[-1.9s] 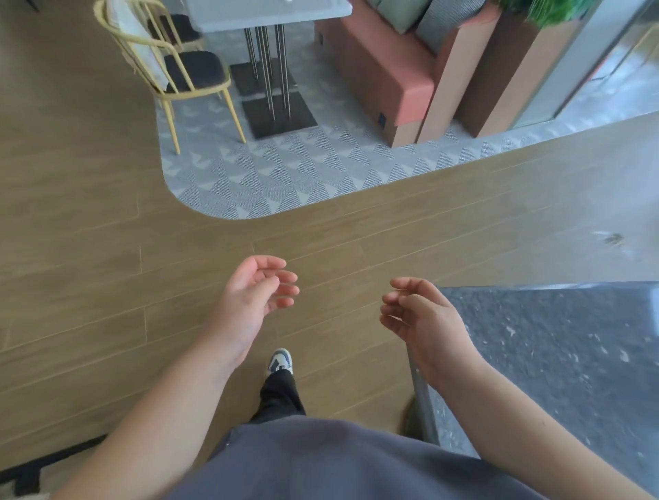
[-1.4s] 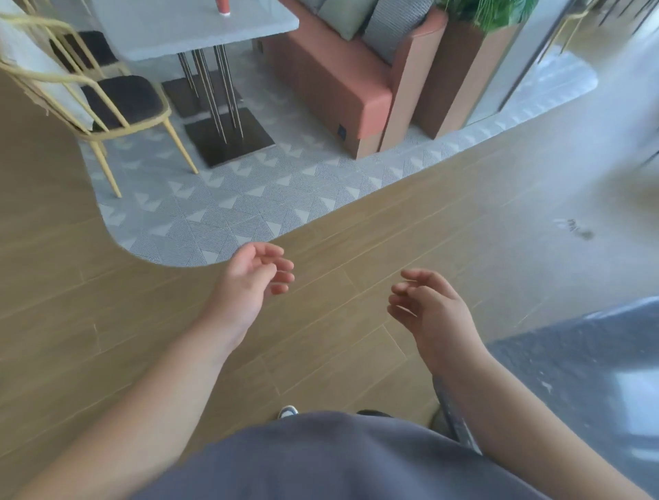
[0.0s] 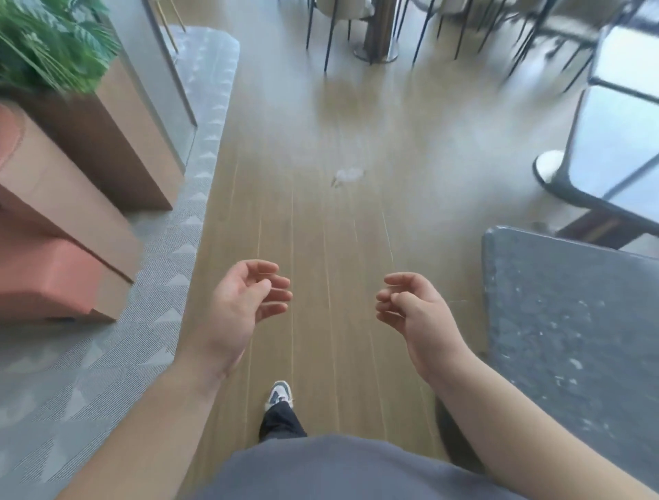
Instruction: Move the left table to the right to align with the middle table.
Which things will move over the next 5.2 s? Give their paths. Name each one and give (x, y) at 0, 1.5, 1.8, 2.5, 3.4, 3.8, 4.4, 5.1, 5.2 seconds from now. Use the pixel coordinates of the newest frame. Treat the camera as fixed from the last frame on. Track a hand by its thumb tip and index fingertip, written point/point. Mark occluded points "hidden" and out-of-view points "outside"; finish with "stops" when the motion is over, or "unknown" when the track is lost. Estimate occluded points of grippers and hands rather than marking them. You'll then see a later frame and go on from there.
dark speckled square pedestal table: (587, 350) (587, 350) (587, 350) (587, 350) (639, 357) (644, 356) (643, 360) (646, 344) (644, 340)
left hand: (260, 286)/(275, 275) (502, 132)/(516, 131) (520, 112)/(531, 113) (539, 196)/(543, 199) (510, 243)/(499, 250) (511, 243)/(501, 249) (507, 245)/(500, 247) (519, 232)/(509, 238) (522, 229)/(510, 235)
right hand: (396, 301)/(384, 283) (539, 181)/(539, 170) (541, 158)/(545, 150) (512, 222)/(520, 222) (509, 254)/(493, 258) (506, 256)/(493, 255) (510, 260)/(497, 256) (520, 245)/(506, 242) (523, 242)/(508, 238)

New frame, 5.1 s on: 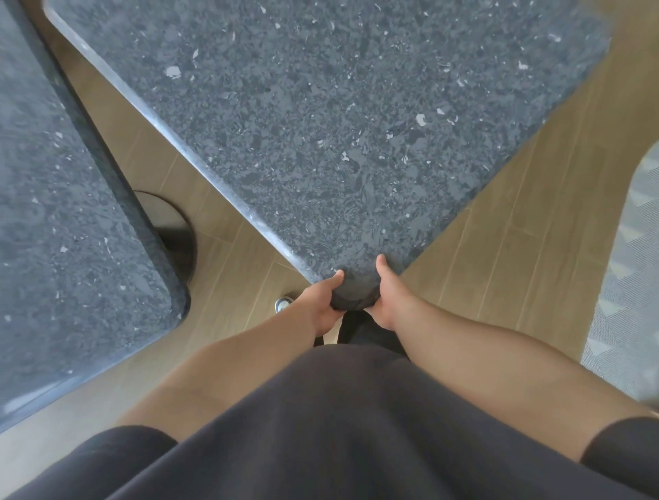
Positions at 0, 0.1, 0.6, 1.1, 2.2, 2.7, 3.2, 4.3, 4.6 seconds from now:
dark speckled square pedestal table: (332, 82) (329, 86) (312, 90) (298, 93) (286, 89) (304, 92) (322, 97) (292, 97) (279, 96)
left hand: (347, 273)/(346, 276) (339, 275)/(339, 279) (316, 281)/(320, 285) (298, 284)/(301, 287) (277, 287)/(281, 290) stops
right hand: (374, 251)/(358, 272) (367, 254)/(351, 275) (344, 261)/(333, 282) (326, 267)/(314, 285) (304, 272)/(290, 292) (304, 272)/(297, 291) (308, 277)/(299, 296) (311, 277)/(304, 283) (310, 274)/(297, 285)

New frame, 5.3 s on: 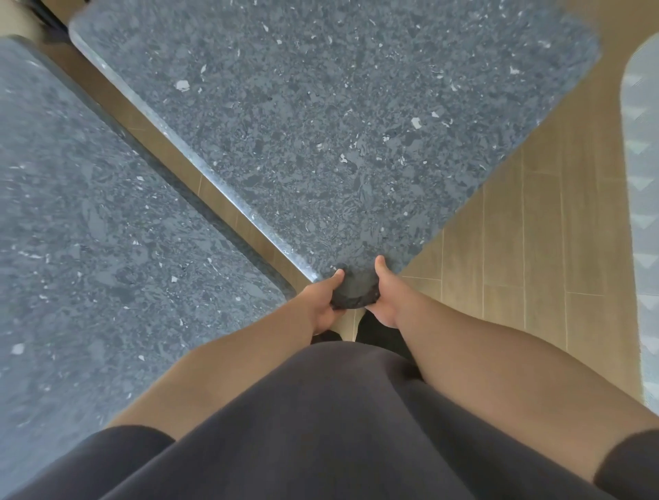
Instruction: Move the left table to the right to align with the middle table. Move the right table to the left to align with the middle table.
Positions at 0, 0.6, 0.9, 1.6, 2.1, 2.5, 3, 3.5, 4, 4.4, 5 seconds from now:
dark speckled square pedestal table: (329, 88) (324, 88) (327, 90) (294, 72) stops
left hand: (346, 271)/(345, 277) (335, 275)/(336, 281) (333, 280)/(336, 286) (379, 262)/(390, 251) outside outside outside outside outside outside outside
right hand: (372, 253)/(362, 269) (363, 259)/(353, 274) (363, 263)/(353, 277) (463, 227)/(456, 235) outside outside outside outside outside outside outside

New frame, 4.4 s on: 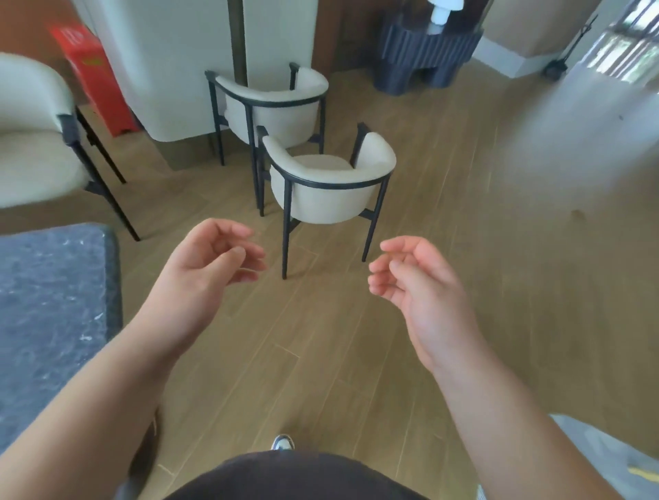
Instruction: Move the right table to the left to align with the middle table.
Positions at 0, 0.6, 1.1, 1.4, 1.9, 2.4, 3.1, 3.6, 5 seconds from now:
dark speckled square pedestal table: (46, 325) (46, 325) (46, 325) (46, 325) (46, 325) (46, 325) (46, 325) (46, 325) outside
left hand: (233, 252)/(250, 240) (154, 155)/(164, 142) (100, 73)/(102, 67) (43, 56)/(46, 48) outside outside outside outside outside
right hand: (392, 266)/(379, 252) (259, 135)/(247, 128) (178, 51)/(166, 47) (121, 31)/(109, 29) (21, 12)/(7, 10) outside outside outside outside

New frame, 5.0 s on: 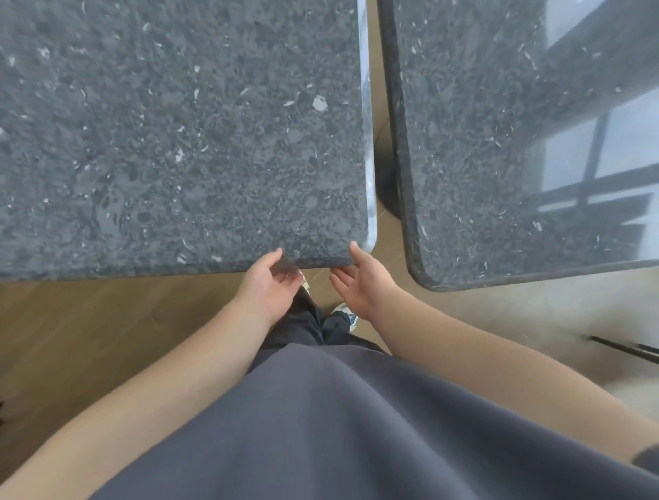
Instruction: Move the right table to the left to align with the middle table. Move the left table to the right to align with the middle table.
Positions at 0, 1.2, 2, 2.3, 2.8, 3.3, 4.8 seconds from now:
dark speckled square pedestal table: (175, 98) (153, 99) (164, 91) (162, 93) (164, 106) outside outside
left hand: (286, 252)/(292, 254) (273, 233)/(293, 236) (301, 216)/(315, 223) (301, 216)/(315, 223) (310, 230)/(317, 232) (209, 314)/(218, 302) unknown
right hand: (348, 245)/(345, 253) (335, 231)/(335, 243) (362, 212)/(356, 225) (363, 209)/(357, 224) (368, 224)/(363, 225) (307, 241)/(297, 240) unknown

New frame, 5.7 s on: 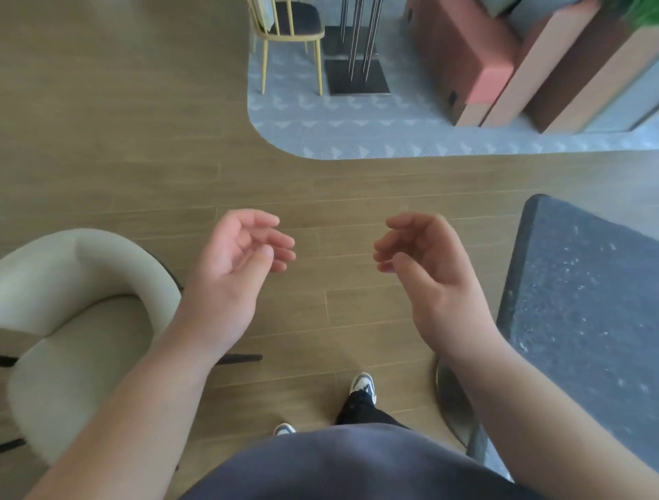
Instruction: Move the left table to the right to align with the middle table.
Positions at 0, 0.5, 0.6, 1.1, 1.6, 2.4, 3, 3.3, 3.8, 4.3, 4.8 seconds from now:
left hand: (266, 248)/(277, 224) (449, 103)/(461, 87) (473, 89)/(486, 75) (487, 42)/(501, 30) outside outside outside outside outside outside outside
right hand: (402, 260)/(390, 227) (557, 141)/(559, 111) (580, 118)/(581, 90) (571, 70)/(570, 53) (557, 13)/(562, 1) outside outside outside outside outside outside

